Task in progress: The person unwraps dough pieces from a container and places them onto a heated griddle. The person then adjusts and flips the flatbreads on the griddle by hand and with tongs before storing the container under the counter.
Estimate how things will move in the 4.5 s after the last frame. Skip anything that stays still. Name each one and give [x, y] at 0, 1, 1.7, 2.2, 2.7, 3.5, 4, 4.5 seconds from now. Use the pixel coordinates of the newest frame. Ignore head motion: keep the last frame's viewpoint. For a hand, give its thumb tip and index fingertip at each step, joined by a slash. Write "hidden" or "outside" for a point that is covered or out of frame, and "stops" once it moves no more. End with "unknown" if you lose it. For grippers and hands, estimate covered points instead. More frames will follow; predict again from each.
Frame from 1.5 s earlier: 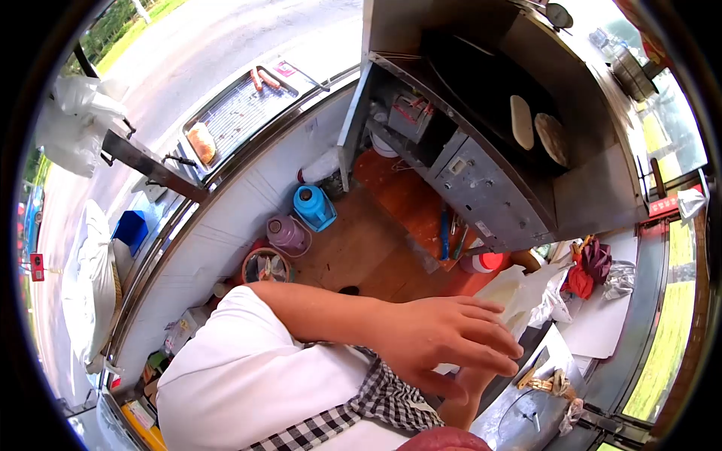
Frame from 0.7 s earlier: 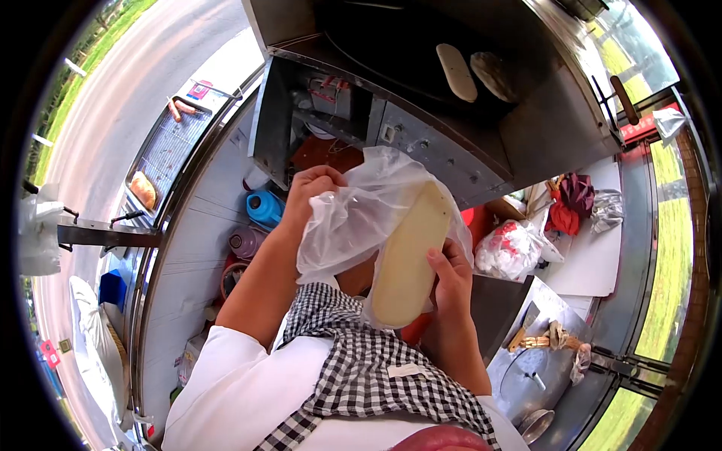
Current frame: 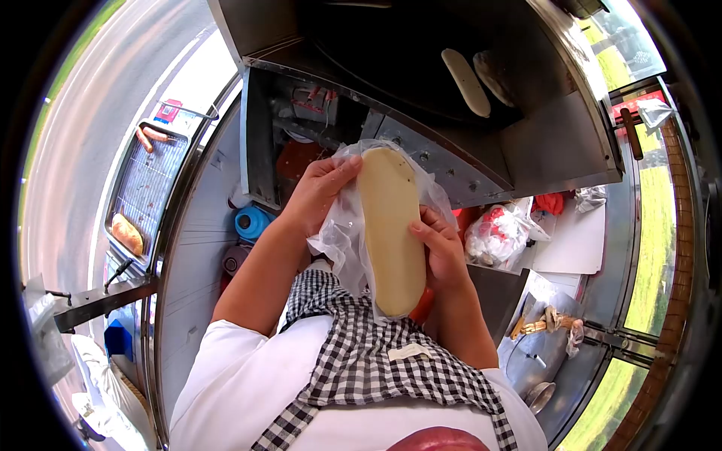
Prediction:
oval dough piece: [391, 231] [465, 85] [444, 68] [471, 84] stops
clear plastic bag: [344, 225] [288, 146] [282, 168] [344, 164] [398, 229] [348, 261] [362, 275] [383, 288]
left hand: [354, 158]/[367, 169] [235, 133]/[249, 135] [254, 140]/[267, 152] [343, 137]/[347, 135] [397, 247]/[399, 230] [348, 262]/[342, 247] [366, 278]/[364, 262] [385, 291]/[386, 277]
right hand: [417, 222]/[402, 208] [477, 62]/[481, 63] [426, 80]/[447, 74] [390, 160]/[402, 140] [414, 249]/[414, 234] [359, 269]/[360, 263] [365, 276]/[368, 269] [390, 296]/[392, 283]

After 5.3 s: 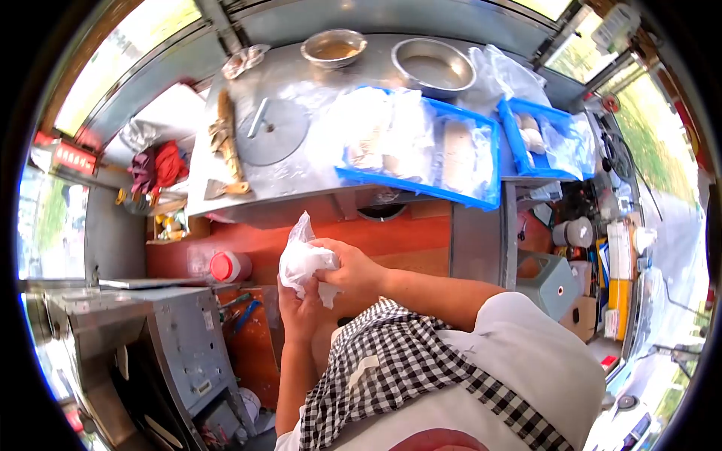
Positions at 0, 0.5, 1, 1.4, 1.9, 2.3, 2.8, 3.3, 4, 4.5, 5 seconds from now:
clear plastic bag: [303, 263] [387, 212] [564, 138] [563, 146] stops
thin plastic wrapping sheet: [408, 133] [408, 133] [408, 133] [408, 133] [425, 122] [444, 101] [458, 77] [458, 77] [458, 77] [453, 107] [450, 131]
left hand: [313, 280]/[300, 264] [388, 220]/[385, 205] [392, 170]/[386, 160] [416, 147]/[408, 136] [426, 154]/[419, 137] [459, 173]/[463, 167] [419, 154]/[413, 137] [398, 143]/[391, 139] [408, 129]/[403, 134] [432, 134]/[420, 114] [407, 128]/[407, 129]
right hand: [317, 274]/[308, 247] [406, 210]/[407, 192] [568, 133]/[578, 136] [546, 120]/[552, 116] [464, 133]/[465, 125] [435, 132]/[431, 127] [415, 128]/[419, 124] [394, 118]/[394, 117] [411, 116]/[412, 123] [442, 122]/[440, 128] [456, 130]/[458, 131]

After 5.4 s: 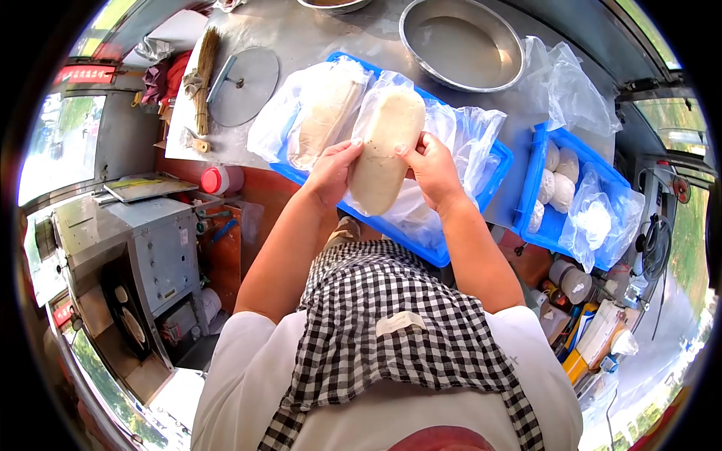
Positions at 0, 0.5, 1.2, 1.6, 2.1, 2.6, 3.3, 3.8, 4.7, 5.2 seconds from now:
oval dough piece: [386, 151] [376, 150] [212, 229] [163, 278] [142, 325] [130, 328] [130, 336] [133, 347] [142, 357] [132, 347]
round flatbread: hidden [127, 320] [127, 320] [127, 320] [127, 320] [127, 320] [127, 320] [127, 320] [113, 314] [99, 323]
left hand: [360, 142]/[374, 142] [345, 146]/[360, 147] [186, 246]/[194, 223] [154, 296]/[154, 287] [140, 339]/[139, 335] [128, 340]/[128, 335] [129, 345]/[128, 341] [133, 356]/[131, 352] [141, 364]/[141, 360] [132, 356]/[131, 351]
right hand: [398, 142]/[400, 139] [376, 144]/[382, 133] [188, 245]/[190, 228] [155, 284]/[152, 274] [147, 325]/[149, 321] [131, 331]/[133, 328] [128, 331]/[131, 329] [120, 321]/[118, 318] [107, 310]/[106, 306] [108, 299]/[109, 293]

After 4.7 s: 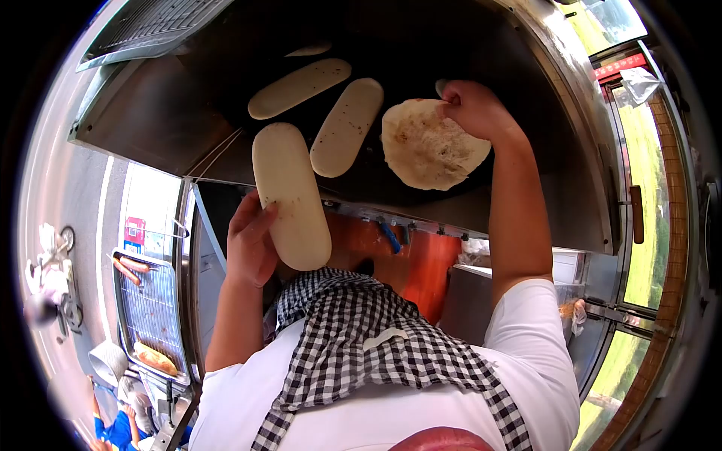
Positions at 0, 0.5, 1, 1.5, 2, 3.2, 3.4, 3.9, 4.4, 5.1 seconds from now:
oval dough piece: [290, 196] [318, 169] [330, 170] [377, 109] [389, 66] [395, 65] stops
round flatbread: [434, 144] [496, 143] stops
left hand: [272, 206]/[276, 187] [304, 173]/[311, 155] [322, 173]/[327, 154] [371, 100]/[372, 90] [383, 60]/[384, 63] [320, 143]/[312, 123] [328, 150]/[320, 130] [324, 164]/[316, 143] [321, 163]/[310, 143] [282, 142]/[271, 127]
right hand: [442, 112]/[446, 105] [479, 171]/[479, 171] [419, 190]/[415, 188] [421, 136]/[412, 136] [433, 82]/[436, 81] [439, 193]/[437, 181] [446, 206]/[443, 194] [450, 222]/[446, 208] [451, 223]/[446, 212] [440, 223]/[436, 210]

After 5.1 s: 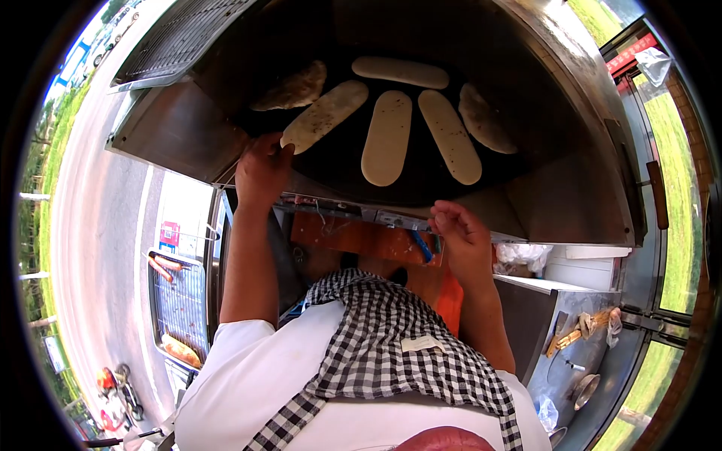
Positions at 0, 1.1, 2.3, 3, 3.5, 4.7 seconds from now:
left hand: [289, 148]/[279, 136] [293, 146]/[285, 134] [340, 165]/[335, 150] [393, 187]/[401, 170] [324, 233]/[318, 213] [218, 233]/[226, 238]
right hand: [439, 217]/[437, 204] [431, 212]/[428, 203] [451, 233]/[447, 226] [550, 328]/[550, 324] [475, 285]/[472, 283] [386, 310]/[389, 307]

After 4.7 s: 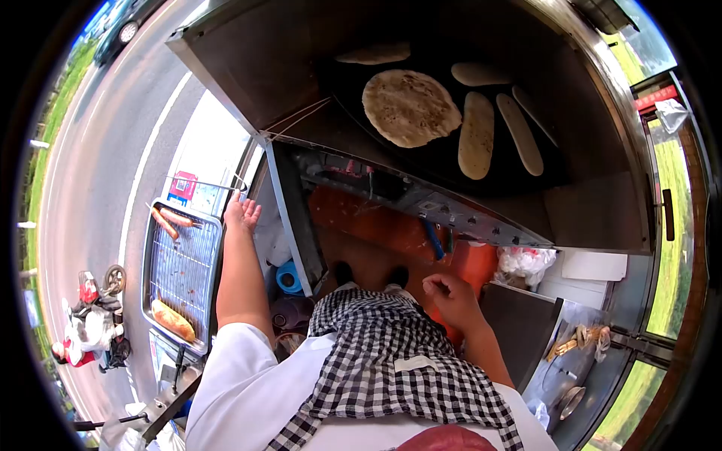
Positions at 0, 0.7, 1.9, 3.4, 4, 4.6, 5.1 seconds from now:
speckled oval flatbread: [476, 135] [476, 135] [476, 135] [511, 113] [429, 50] [440, 50] [447, 60]
metal tongs: [209, 187] [198, 171] [558, 221] [531, 155] [465, 97] [468, 108] [532, 192]
left hand: [237, 190]/[242, 198] [216, 209]/[224, 209] [493, 315]/[494, 302] [408, 267]/[404, 253] [379, 253]/[378, 241] [387, 262]/[385, 247] [388, 261]/[387, 249]
right hand: [427, 286]/[427, 285] [456, 286]/[456, 283] [508, 271]/[511, 257] [523, 191]/[517, 183] [463, 101]/[457, 108] [466, 121]/[461, 128] [527, 235]/[519, 233]

